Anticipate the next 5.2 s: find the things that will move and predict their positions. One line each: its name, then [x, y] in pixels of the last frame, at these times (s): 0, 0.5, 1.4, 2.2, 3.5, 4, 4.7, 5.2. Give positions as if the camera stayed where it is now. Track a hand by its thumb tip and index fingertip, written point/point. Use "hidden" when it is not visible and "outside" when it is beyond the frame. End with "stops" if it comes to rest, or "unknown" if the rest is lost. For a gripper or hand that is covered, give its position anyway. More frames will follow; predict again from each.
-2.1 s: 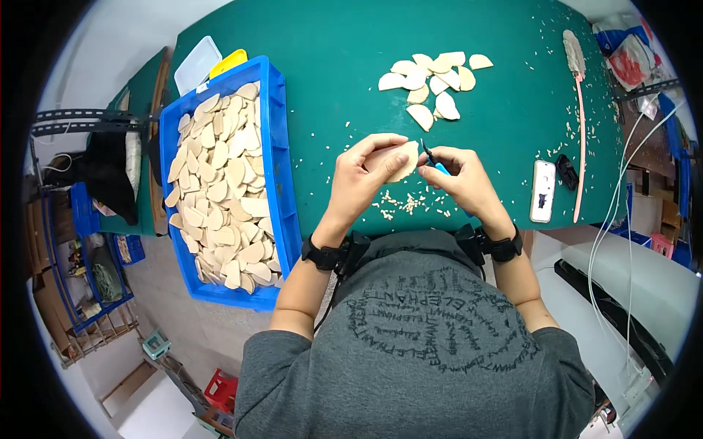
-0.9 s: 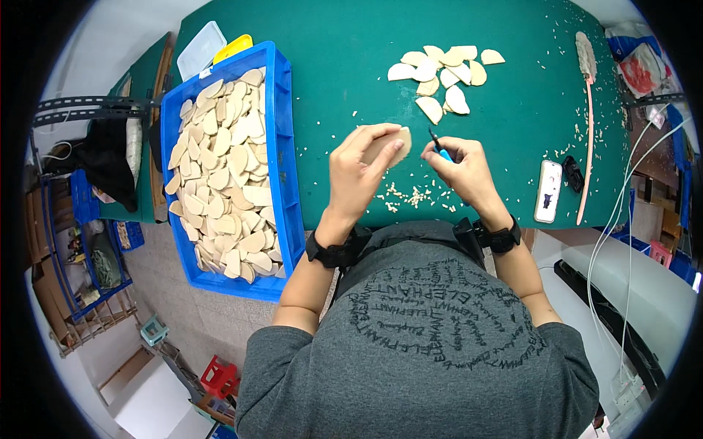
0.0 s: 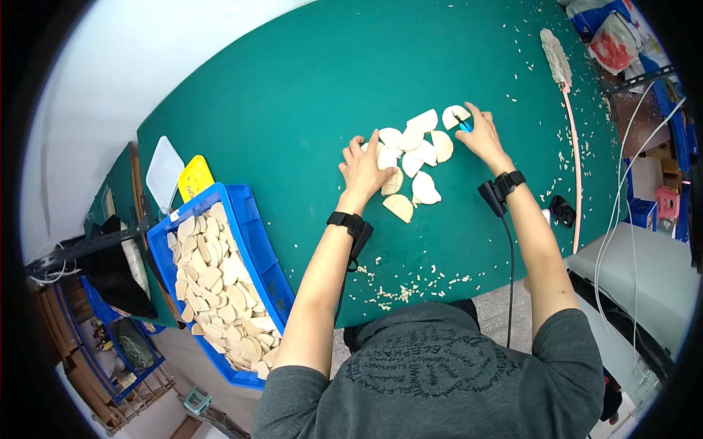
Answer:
blue-handled cutters: [465, 125] [409, 193] [403, 281] [402, 284] [402, 279] [404, 286] [419, 268] [433, 251]
half-round wooden piece: [368, 149] [338, 214] [334, 267] [334, 267] [357, 301] [362, 310] hidden hidden
half-round wooden piece: hidden [384, 182] [371, 220] [371, 220] [371, 220] [371, 220] [371, 220] [375, 209]
half-round wooden piece: hidden [369, 204] [364, 238] stops
half-round wooden piece: hidden [378, 189] [364, 210] stops
half-round wooden piece: [399, 207] [395, 245] [384, 272] stops
half-round wooden piece: [425, 189] [415, 231] [400, 272] stops
half-round wooden piece: [454, 115] [393, 111] stops
half-round wooden piece: [413, 162] [394, 210] hidden hidden hidden hidden [385, 245] [385, 245]
half-round wooden piece: [392, 181] [375, 225] hidden hidden hidden hidden hidden hidden
left hand: [392, 173]/[374, 134] [375, 214]/[367, 182] [366, 296]/[362, 277] [369, 308]/[364, 293] [361, 290]/[359, 270] [362, 300]/[361, 289] [228, 294]/[212, 293] [384, 209]/[375, 194]
right hand: [458, 134]/[465, 107] [412, 202]/[404, 175] [391, 290]/[387, 276] [396, 295]/[390, 283] [389, 292]/[386, 280] [392, 296]/[389, 286] [406, 276]/[402, 271] [420, 258]/[418, 252]

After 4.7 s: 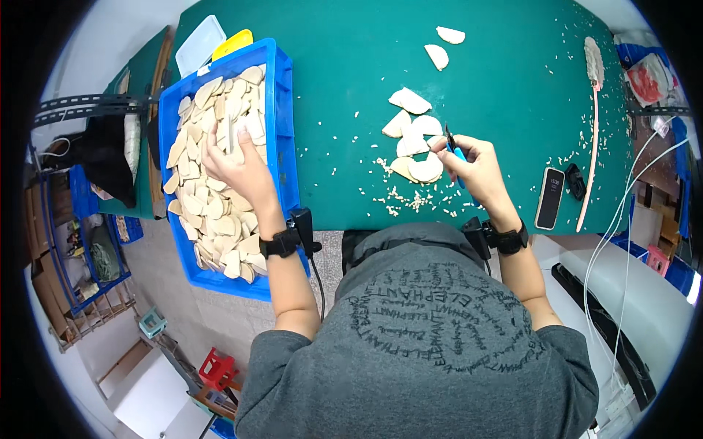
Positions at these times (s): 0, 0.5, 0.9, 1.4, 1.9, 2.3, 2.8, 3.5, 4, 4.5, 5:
blue-handled cutters: [454, 149] [464, 146] [450, 143] [451, 152] [453, 154] [465, 144] [437, 158] [435, 165] [437, 153] [463, 153] [471, 165]
half-round wooden piece: [413, 100] [413, 103] [414, 133] [414, 146] [414, 149] [366, 143] [384, 161] [390, 157] [384, 160] hidden hidden
left hand: [239, 129]/[220, 126] [418, 111]/[412, 97] [426, 135]/[422, 119] [425, 149]/[419, 128] [425, 151]/[419, 131] [375, 141]/[372, 123] [389, 161]/[389, 139] [394, 165]/[394, 142] [393, 157]/[388, 139] [275, 146]/[288, 157] [391, 127]/[375, 108]
right hand: [439, 153]/[435, 151] [452, 149]/[449, 146] [438, 149]/[438, 134] [442, 159]/[439, 148] [444, 163]/[438, 151] [448, 148]/[444, 146] [423, 164]/[418, 140] [428, 173]/[427, 150] [428, 159]/[423, 137] [450, 154]/[450, 140] [457, 168]/[463, 152]

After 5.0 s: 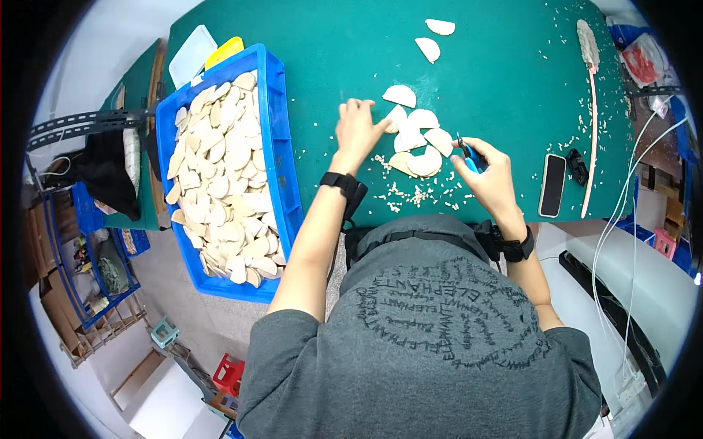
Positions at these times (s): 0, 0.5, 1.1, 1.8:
blue-handled cutters: [469, 157] [457, 155] [450, 159] [451, 159]
half-round wooden piece: [394, 119] [396, 125] [408, 154] [411, 175]
left hand: [388, 122]/[372, 104] [396, 126]/[396, 123] [397, 141]/[400, 127] [414, 162]/[416, 136]
right hand: [455, 160]/[461, 144] [443, 159]/[446, 146] [434, 166]/[429, 156] [437, 169]/[434, 158]

